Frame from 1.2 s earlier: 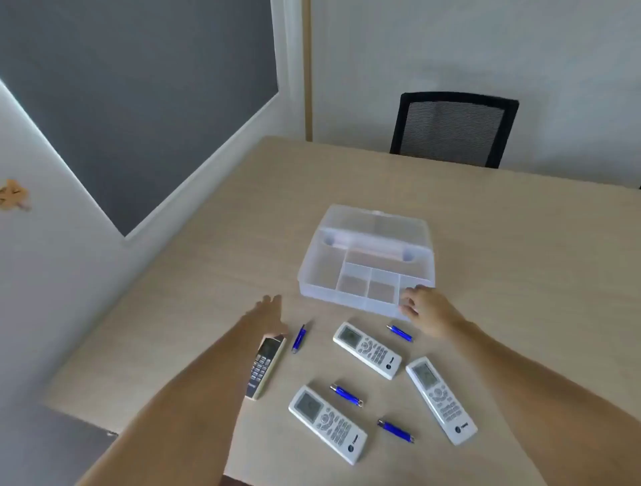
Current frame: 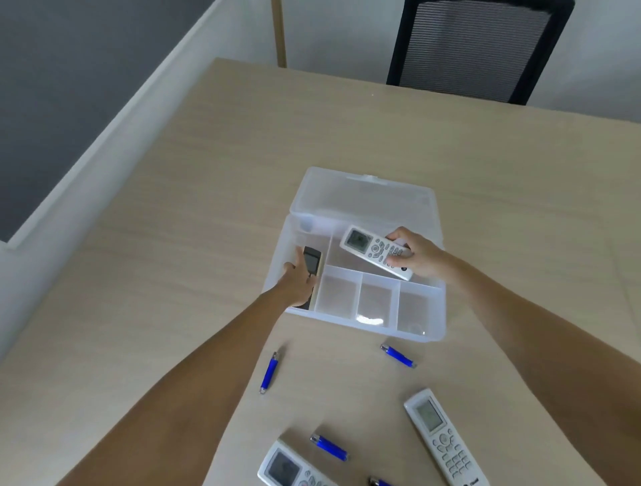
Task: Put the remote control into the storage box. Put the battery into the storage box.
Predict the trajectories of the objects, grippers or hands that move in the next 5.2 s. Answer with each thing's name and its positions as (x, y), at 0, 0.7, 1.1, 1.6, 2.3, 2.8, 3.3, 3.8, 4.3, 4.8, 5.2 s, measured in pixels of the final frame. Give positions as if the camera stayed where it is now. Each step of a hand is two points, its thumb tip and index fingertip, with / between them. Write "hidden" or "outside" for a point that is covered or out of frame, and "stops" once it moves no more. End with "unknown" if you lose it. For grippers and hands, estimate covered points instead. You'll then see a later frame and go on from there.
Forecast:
white remote control: (377, 253) (363, 269) (367, 274) (367, 274) hidden hidden hidden hidden hidden hidden hidden
white remote control: (446, 443) (446, 443) (442, 443) (466, 385) (362, 262) (376, 265) hidden hidden hidden hidden hidden
white remote control: (298, 476) (298, 476) outside (313, 368) (305, 277) (360, 240) (372, 260) stops
blue battery: (269, 372) (269, 372) (269, 372) (269, 372) (269, 372) (269, 372) (269, 372) (269, 372) (314, 398) (341, 395) (334, 294)
blue battery: (399, 356) (399, 356) (399, 356) (399, 356) (399, 356) (399, 356) (399, 356) (399, 356) (385, 417) (399, 464) (415, 300)
blue battery: (330, 447) (330, 447) (330, 447) (330, 447) (330, 447) (330, 447) (330, 447) (330, 447) (330, 447) (338, 396) (336, 295)
blue battery: (379, 482) (379, 482) (379, 482) (379, 482) (379, 482) (379, 482) (379, 482) (379, 482) (379, 482) (394, 462) (419, 304)
left hand: (312, 275)/(297, 246) (304, 289)/(304, 269) outside/(308, 454) (309, 405)/(301, 365) (313, 302)/(304, 290) (360, 262)/(345, 243) (370, 260)/(370, 247) (281, 303)/(270, 293) (309, 402)/(305, 406) (335, 399)/(328, 396) (333, 303)/(338, 306)
right hand: (388, 260)/(387, 242) (395, 276)/(385, 269) (433, 478)/(456, 431) (466, 405)/(471, 381) (384, 257)/(377, 260) (443, 272)/(439, 254) (443, 274)/(443, 257) (425, 359)/(422, 354) (389, 432)/(391, 421) (404, 477)/(411, 480) (420, 312)/(427, 320)

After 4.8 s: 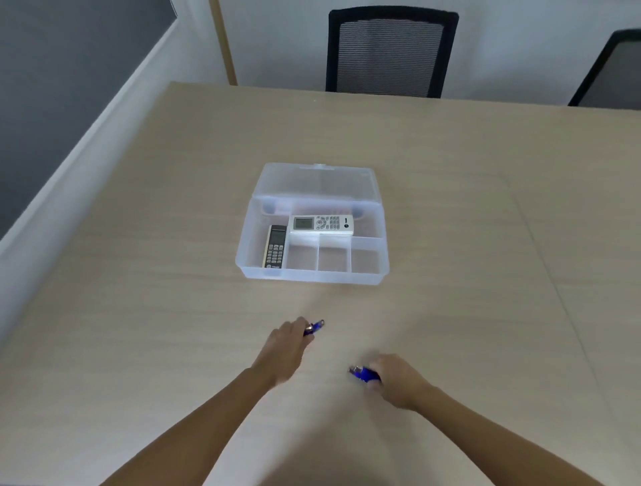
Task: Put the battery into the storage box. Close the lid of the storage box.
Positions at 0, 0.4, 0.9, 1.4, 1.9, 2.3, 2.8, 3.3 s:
blue battery: (312, 328) (296, 249) (316, 240) (342, 249) (366, 258) (366, 258) hidden hidden
blue battery: (367, 374) (362, 245) (352, 258) (352, 258) (352, 258) (352, 258) hidden hidden
blue battery: (311, 330) (298, 250) (317, 242) (345, 250) (372, 257) (372, 257) hidden hidden
blue battery: (364, 375) (366, 247) (359, 254) (359, 254) (359, 254) (359, 254) hidden hidden
translucent storage box lid: (317, 182) (317, 182) (317, 182) (317, 182) (312, 176) (324, 150) (314, 228) (314, 231)
left hand: (308, 330)/(303, 332) (297, 255)/(301, 258) (319, 243)/(322, 243) (349, 259)/(350, 260) (294, 263)/(247, 235) (303, 268)/(252, 235) (268, 239)/(224, 245) (281, 268)/(238, 248)
right hand: (371, 383)/(378, 385) (368, 255)/(373, 259) (372, 219)/(376, 223) (362, 216)/(364, 215) (365, 204)/(364, 196) (385, 156)/(374, 168) (355, 249)/(375, 244) (350, 272)/(379, 256)

